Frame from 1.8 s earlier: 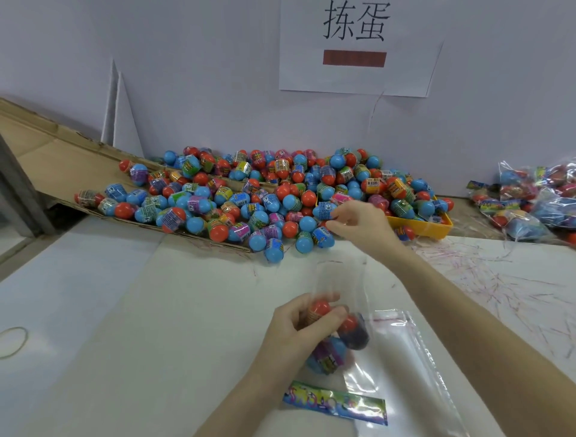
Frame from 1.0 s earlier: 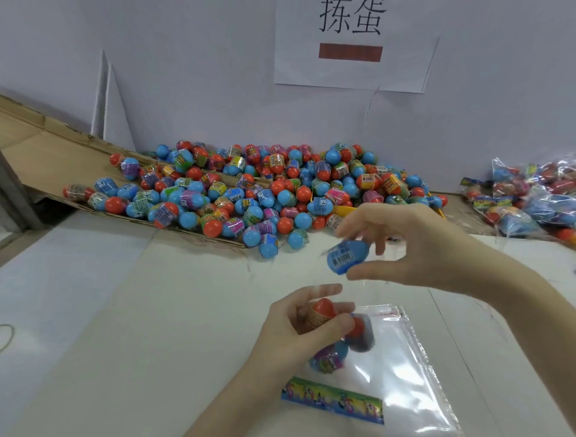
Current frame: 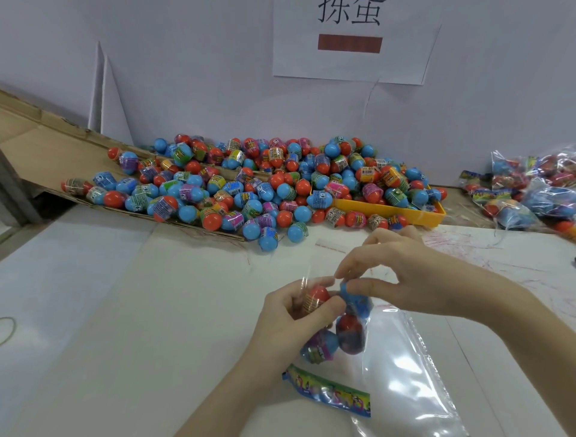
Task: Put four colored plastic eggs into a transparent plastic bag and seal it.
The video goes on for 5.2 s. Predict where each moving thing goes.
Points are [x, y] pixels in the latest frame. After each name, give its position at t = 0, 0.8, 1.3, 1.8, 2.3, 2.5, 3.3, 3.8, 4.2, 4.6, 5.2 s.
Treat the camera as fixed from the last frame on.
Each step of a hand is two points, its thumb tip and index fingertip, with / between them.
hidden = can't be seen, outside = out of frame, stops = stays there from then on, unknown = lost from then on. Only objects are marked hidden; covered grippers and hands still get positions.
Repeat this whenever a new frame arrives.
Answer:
clear plastic bag with colorful header: [335, 333] [336, 333] [337, 330] [335, 330] [346, 333] [350, 333] [353, 334] [351, 350] [352, 356] stops
blue egg with blue label: [356, 300] [351, 299] [358, 309] [354, 307] [363, 307] [362, 299] [372, 314] [366, 328] stops
red egg with brown label: [315, 301] [318, 306] [314, 304] [320, 303] [327, 306] [333, 303] [330, 315] [326, 327] [328, 332] [333, 332] [335, 331]
left hand: [346, 306]/[342, 281] [356, 321]/[340, 285] [352, 315]/[340, 282] [335, 291]/[341, 278] [353, 349]/[342, 303] [350, 334]/[344, 298] [334, 284]/[339, 272] [317, 279]/[328, 272] [317, 280]/[339, 283] [323, 283]/[339, 295] [317, 285]/[340, 287]
right hand: [334, 286]/[324, 281] [335, 300]/[324, 273] [352, 265]/[360, 204] [348, 298]/[331, 291] [361, 297]/[345, 280] [354, 314]/[343, 280] [366, 311]/[358, 287] [326, 270]/[327, 258] [319, 276]/[319, 276] [319, 263]/[333, 279] [331, 269]/[327, 278]

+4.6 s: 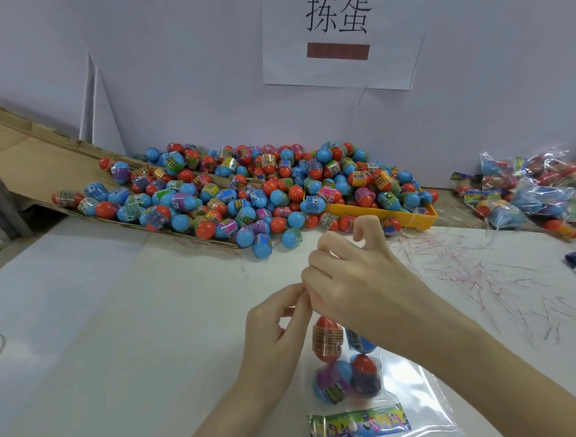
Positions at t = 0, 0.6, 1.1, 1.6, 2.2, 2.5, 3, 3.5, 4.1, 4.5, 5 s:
clear plastic bag with colorful header: [349, 360] [351, 360] [349, 357] [343, 355] [346, 360] [344, 361] [343, 359] [343, 351] [338, 351] stops
blue egg with blue label: [361, 338] [363, 335] [352, 332] [348, 327] [346, 333] [346, 332] [349, 332] [346, 319] stops
red egg with brown label: [328, 339] [330, 337] [327, 337] [323, 335] [325, 340] [324, 340] [323, 340] [323, 332] [318, 331] stops
left hand: [316, 289]/[332, 301] [311, 291]/[333, 292] [314, 287]/[330, 291] [306, 286]/[328, 282] [311, 293]/[331, 294] [311, 291]/[332, 292] [298, 287]/[324, 289] [294, 283]/[320, 283] [289, 281]/[315, 282] [289, 281]/[314, 283] [289, 279]/[313, 278]
right hand: [312, 269]/[326, 285] [324, 275]/[321, 284] [310, 278]/[321, 285] [314, 285]/[315, 279] [310, 275]/[333, 291] [317, 265]/[328, 282] [366, 238]/[371, 246] [470, 234]/[486, 222] [432, 233]/[445, 198] [419, 231]/[419, 183] [450, 181]/[454, 146]

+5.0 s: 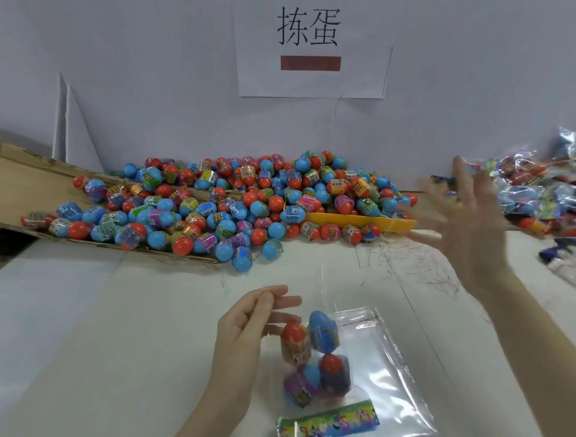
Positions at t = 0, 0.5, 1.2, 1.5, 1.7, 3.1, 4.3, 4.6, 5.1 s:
clear plastic bag with colorful header: [317, 362] [323, 356] [325, 358] [325, 357] [324, 355] [338, 380] [337, 399] [341, 391] [341, 394]
blue egg with blue label: [323, 332] [324, 325] [329, 333] [328, 332] [327, 330] [336, 339] [330, 353] stops
red egg with brown label: [295, 344] [299, 338] [300, 339] [301, 338] [299, 336] [310, 351] [304, 368] [308, 361] [307, 362]
left hand: [266, 294]/[290, 292] [274, 294]/[294, 274] [292, 312]/[298, 288] [292, 312]/[306, 309] [288, 307]/[302, 304] [303, 355]/[296, 324] [275, 354]/[289, 360] [304, 371]/[293, 353] [300, 372]/[295, 350]
right hand: [418, 189]/[420, 154] [340, 315]/[328, 311] [343, 319]/[324, 310] [351, 309]/[326, 303] [354, 309]/[328, 301] [354, 319]/[356, 324] [370, 344]/[362, 354] [365, 345]/[366, 354] [365, 299]/[359, 286]

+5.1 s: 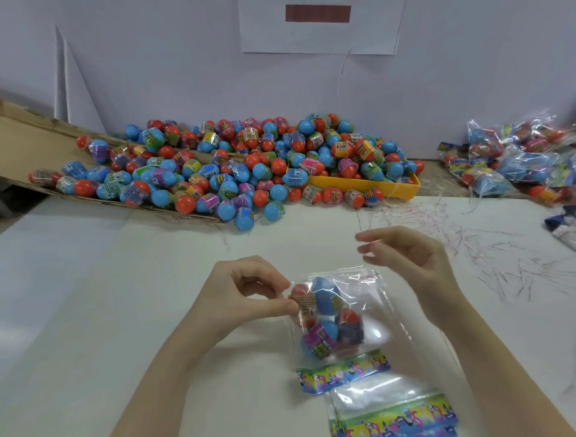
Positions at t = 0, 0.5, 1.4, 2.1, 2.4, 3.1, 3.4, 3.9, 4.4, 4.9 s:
clear plastic bag with colorful header: [333, 333] [328, 324] [510, 108] hidden hidden hidden hidden hidden hidden hidden
clear plastic bag with colorful header: [378, 347] [378, 347] [378, 347] [368, 337] [351, 305] hidden [339, 269] [348, 269] [291, 233] [234, 141]
left hand: [296, 314]/[291, 295] [303, 304]/[297, 275] [269, 242]/[289, 252] [322, 303]/[323, 298] [308, 256]/[303, 227] [316, 241]/[332, 215] [335, 270]/[344, 246] [348, 271]/[340, 273] [306, 253]/[300, 224] [296, 235]/[301, 220]
right hand: [361, 252]/[356, 239] [338, 320]/[320, 275] [535, 118]/[471, 138] [347, 329]/[338, 298] [375, 286]/[357, 240] [366, 236]/[391, 185] [348, 281]/[342, 258] [352, 282]/[350, 279] [336, 185]/[335, 182] [273, 233]/[312, 182]

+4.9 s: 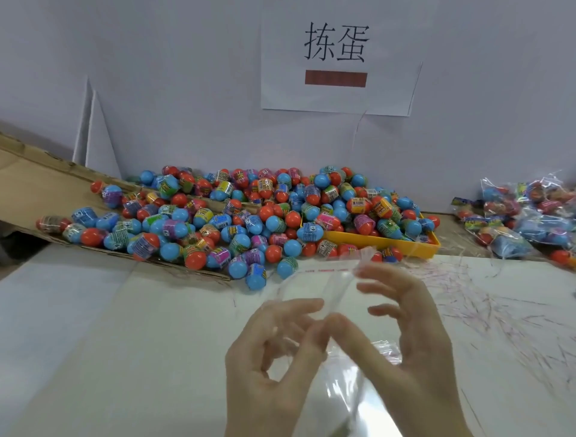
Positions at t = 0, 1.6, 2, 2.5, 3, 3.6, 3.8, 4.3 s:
clear plastic bag with colorful header: [324, 342] [339, 344] [351, 333] [352, 346] [346, 354] [341, 370] [336, 371] [349, 377]
red egg with green label: hidden hidden hidden hidden [253, 267] [390, 270] [391, 288] [406, 291]
red egg with dark blue label: [146, 247] [146, 247] [146, 247] [146, 247] [122, 285] [87, 300] stops
red egg with pink label: hidden hidden hidden [330, 290] [306, 324] hidden hidden hidden
left hand: [331, 335]/[335, 315] [353, 346]/[345, 350] [354, 366]/[338, 370] [361, 395]/[344, 373] [355, 378]/[336, 388] [358, 363]/[347, 333] [361, 368]/[348, 327] [365, 377]/[358, 322]
right hand: [306, 334]/[345, 266] [315, 191]/[331, 171] [319, 207]/[339, 185] [237, 235]/[239, 199] [245, 274]/[241, 255] [415, 295]/[371, 252] [404, 306]/[357, 266] [409, 326]/[391, 260]

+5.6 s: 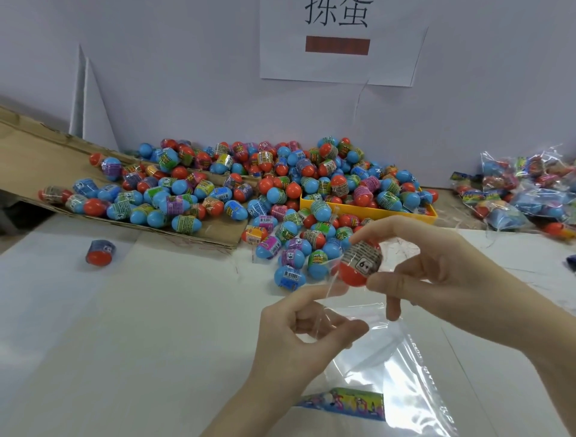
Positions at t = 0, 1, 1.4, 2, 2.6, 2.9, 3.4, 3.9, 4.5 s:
clear plastic bag with colorful header: [349, 341] [350, 347] [345, 348] [342, 347] [347, 342] [347, 339] [340, 336] [348, 347] [350, 371]
red egg with green label: [359, 263] [349, 296] [332, 339] [330, 342] [333, 342] [332, 342] [326, 337] [335, 354] [342, 378]
blue egg with green label: [318, 264] [318, 264] [318, 264] [331, 244] [360, 261] [363, 277] [358, 312] [363, 367] [374, 402]
blue egg with blue barcode label: [290, 278] [290, 278] [290, 278] [290, 278] [290, 278] [290, 278] [290, 278] [290, 278] [296, 238]
left hand: [372, 333]/[362, 293] [369, 321]/[367, 290] [350, 302]/[350, 291] [354, 309]/[350, 289] [375, 315]/[365, 289] [356, 311]/[353, 280] [340, 300]/[343, 279] [348, 307]/[353, 293] [380, 326]/[374, 316]
right hand: [372, 288]/[344, 247] [351, 285]/[322, 248] [344, 247]/[332, 229] [328, 251]/[320, 226] [357, 289]/[337, 256] [365, 303]/[331, 260] [377, 347]/[340, 306] [356, 203]/[353, 206] [297, 251]/[295, 227]

